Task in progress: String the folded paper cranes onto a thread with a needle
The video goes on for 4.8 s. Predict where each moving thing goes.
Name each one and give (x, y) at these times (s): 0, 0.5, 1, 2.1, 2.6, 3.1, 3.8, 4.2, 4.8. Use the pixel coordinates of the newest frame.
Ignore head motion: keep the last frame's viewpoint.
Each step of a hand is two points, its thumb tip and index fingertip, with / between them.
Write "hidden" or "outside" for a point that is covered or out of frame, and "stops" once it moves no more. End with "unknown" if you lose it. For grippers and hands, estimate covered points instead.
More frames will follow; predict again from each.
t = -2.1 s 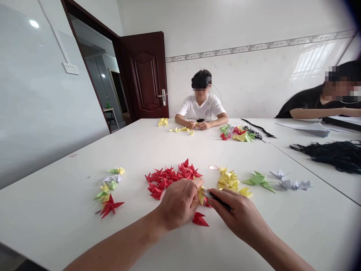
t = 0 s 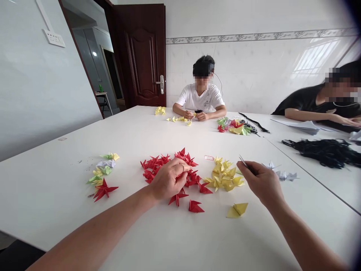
black thread snips: (248, 166) hidden hidden (205, 194) stops
yellow paper crane: (116, 157) (123, 150) (131, 145) (185, 186) (187, 188) stops
left hand: (184, 174)/(192, 171) (122, 155)/(128, 150) (130, 148)/(132, 148) (180, 189)/(191, 174) (185, 193)/(193, 177) (186, 195)/(195, 181) stops

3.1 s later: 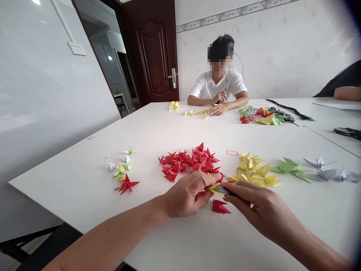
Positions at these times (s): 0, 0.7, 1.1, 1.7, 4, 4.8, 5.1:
black thread snips: (232, 193) (233, 192) (232, 192) (232, 193) (282, 166) (241, 190) (238, 192)
green paper crane: (130, 151) (130, 151) (130, 151) (130, 151) (129, 152) (213, 174) (217, 179)
left hand: (211, 192)/(223, 179) (211, 193)/(223, 179) (211, 193)/(223, 180) (210, 192)/(224, 179) (132, 147)/(130, 147) (211, 180)/(213, 173) (216, 186)/(218, 179)
right hand: (228, 194)/(217, 185) (229, 194)/(217, 184) (229, 194)/(217, 184) (229, 193)/(217, 184) (267, 169)/(270, 167) (230, 188)/(226, 185) (228, 190)/(224, 189)

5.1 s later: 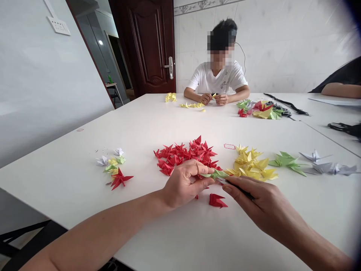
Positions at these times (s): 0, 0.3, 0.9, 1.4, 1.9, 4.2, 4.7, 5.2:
black thread snips: (236, 187) (237, 186) (237, 187) (239, 187) (240, 184) hidden hidden (278, 160)
green paper crane: (217, 175) (218, 178) (220, 181) (222, 181) (218, 174) hidden hidden hidden
green paper crane: (121, 160) (121, 160) (121, 160) (121, 160) (121, 160) (121, 160) (121, 160) (157, 143)
left hand: (214, 181)/(216, 174) (214, 183)/(218, 176) (214, 186)/(220, 180) (214, 184)/(220, 180) (209, 179)/(214, 176) (114, 159)/(124, 156) (123, 147)/(125, 148) (155, 146)/(154, 148)

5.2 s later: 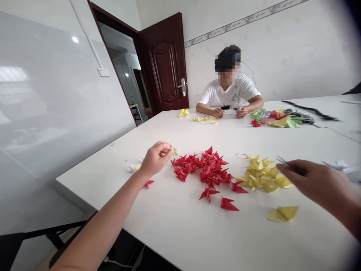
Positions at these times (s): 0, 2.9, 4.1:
black thread snips: (292, 167) hidden (226, 162)
green paper crane: (174, 152) (216, 168) (215, 156)
left hand: (173, 153)/(172, 155) (211, 176)/(216, 177) (212, 157)/(211, 140)

